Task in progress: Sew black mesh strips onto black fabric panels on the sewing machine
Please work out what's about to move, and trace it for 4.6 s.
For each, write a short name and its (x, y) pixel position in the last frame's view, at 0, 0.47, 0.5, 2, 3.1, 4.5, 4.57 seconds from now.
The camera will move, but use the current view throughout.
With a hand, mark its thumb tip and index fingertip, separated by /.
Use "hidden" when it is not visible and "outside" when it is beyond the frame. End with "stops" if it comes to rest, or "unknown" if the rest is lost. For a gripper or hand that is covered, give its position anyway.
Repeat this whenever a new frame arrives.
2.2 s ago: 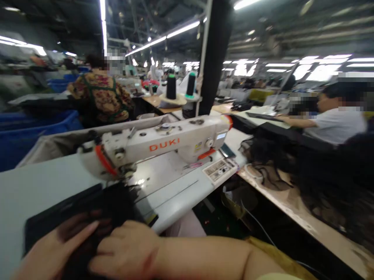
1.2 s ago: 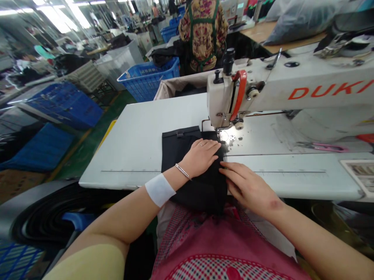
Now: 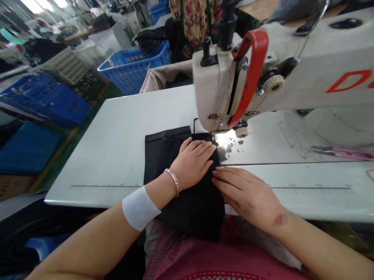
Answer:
black fabric panel with mesh pocket: (186, 185) (186, 185) (186, 185) (183, 176) (183, 178) (187, 162) (187, 163)
left hand: (212, 161)/(217, 149) (212, 156)/(217, 144) (212, 156)/(217, 144) (211, 196)/(220, 191) (212, 172)/(216, 161) (168, 112)/(164, 112) (164, 115)/(159, 118)
right hand: (224, 191)/(213, 181) (221, 185)/(210, 176) (221, 185)/(210, 176) (232, 212)/(220, 202) (230, 205)/(218, 195) (227, 181)/(214, 168) (228, 182)/(215, 169)

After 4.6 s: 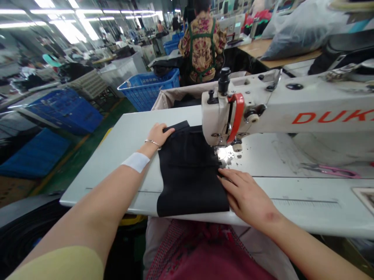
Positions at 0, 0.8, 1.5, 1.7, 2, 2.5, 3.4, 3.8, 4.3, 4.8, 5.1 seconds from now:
black fabric panel with mesh pocket: (192, 173) (178, 205) (183, 207) (182, 207) (182, 204) (178, 200) (184, 194) (177, 191) (225, 194) (221, 190) (226, 181)
left hand: (173, 130)/(168, 131) (181, 175)/(187, 166) (210, 177)/(218, 170) (210, 178)/(218, 170) (210, 173)/(218, 166) (210, 164)/(218, 158) (210, 160)/(216, 155) (207, 157)/(213, 154) (210, 176)/(217, 160) (213, 177)/(220, 161) (215, 178)/(222, 162)
right hand: (228, 191)/(217, 179) (224, 215)/(209, 204) (226, 193)/(215, 184) (223, 186)/(215, 173) (222, 186)/(214, 175) (222, 184)/(214, 174) (225, 181)/(213, 172) (191, 206)/(190, 192) (288, 234)/(275, 211) (271, 216)/(255, 198) (357, 217)/(323, 182)

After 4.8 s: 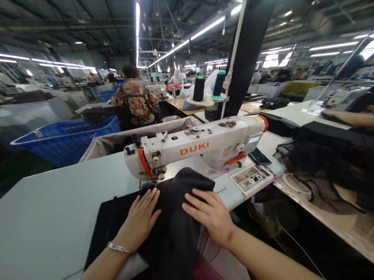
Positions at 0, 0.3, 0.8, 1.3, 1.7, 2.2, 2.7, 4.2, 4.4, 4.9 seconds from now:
black fabric panel with mesh pocket: (164, 218) (165, 207) (173, 201) (172, 202) (175, 201) (176, 200) (176, 197) (178, 199) (177, 196) (176, 188)
left hand: (159, 210)/(162, 192) (161, 210)/(163, 192) (161, 211)/(163, 192) (162, 213)/(163, 194) (171, 245)/(168, 221) (165, 241)/(166, 231) (163, 237)/(165, 237) (160, 212)/(164, 198) (159, 209)/(163, 196) (157, 201)/(160, 192)
right hand: (196, 218)/(183, 210) (225, 193)/(206, 181) (221, 185)/(216, 176) (215, 186)/(205, 177) (191, 212)/(181, 212) (183, 227)/(171, 226) (182, 228)/(170, 226) (176, 236)/(162, 235) (175, 232)/(161, 231) (172, 223)/(160, 221)

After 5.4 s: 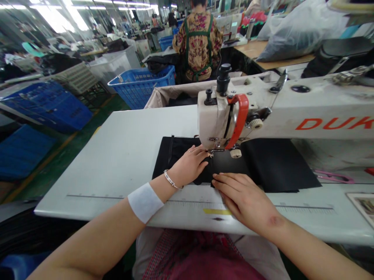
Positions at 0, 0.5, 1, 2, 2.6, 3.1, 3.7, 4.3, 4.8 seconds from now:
black fabric panel with mesh pocket: (237, 163) (236, 164) (235, 163) (235, 162) (233, 158) (233, 158) (231, 151) (231, 148) (206, 158)
left hand: (207, 164)/(213, 158) (200, 178)/(213, 171) (199, 173)/(214, 166) (206, 182)/(215, 177) (205, 180)/(214, 173) (205, 180)/(215, 174) (206, 172)/(215, 164) (205, 169)/(214, 161) unknown
right hand: (224, 195)/(212, 184) (219, 197)/(212, 183) (219, 195)/(212, 179) (230, 184)/(220, 175) (229, 180)/(220, 173) (224, 182)/(217, 170) (222, 175)/(218, 161) (221, 172)/(216, 157) (230, 166)/(223, 161)

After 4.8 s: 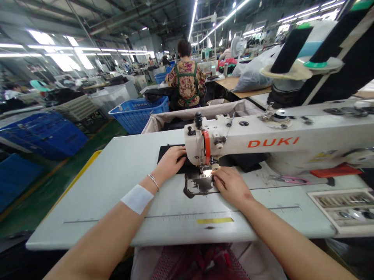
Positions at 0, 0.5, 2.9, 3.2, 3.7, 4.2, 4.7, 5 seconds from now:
black fabric panel with mesh pocket: (198, 173) (180, 183) (185, 176) (184, 177) stops
right hand: (217, 178)/(211, 175) (211, 185)/(206, 176) (255, 204)/(245, 195) (213, 213)/(201, 207) (214, 222)/(206, 216) (215, 212)/(205, 204) (213, 213)/(206, 206) (219, 226)/(208, 219)

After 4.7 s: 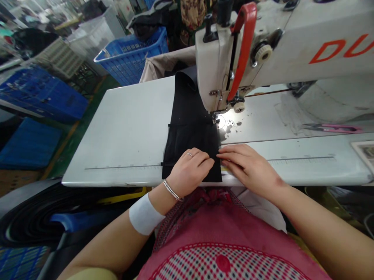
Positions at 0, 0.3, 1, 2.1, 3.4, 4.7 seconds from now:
black fabric panel with mesh pocket: (192, 128) (192, 129) (192, 127) (190, 112) (188, 106) (185, 95)
left hand: (211, 166)/(214, 163) (211, 169)/(216, 167) (214, 157)/(217, 146) (211, 139)/(215, 129) (210, 136)/(216, 135) (209, 125)/(215, 123)
right hand: (225, 163)/(218, 156) (232, 174)/(220, 168) (231, 177)/(217, 168) (225, 159)/(213, 149) (221, 143)/(218, 143) (220, 133)/(215, 128)

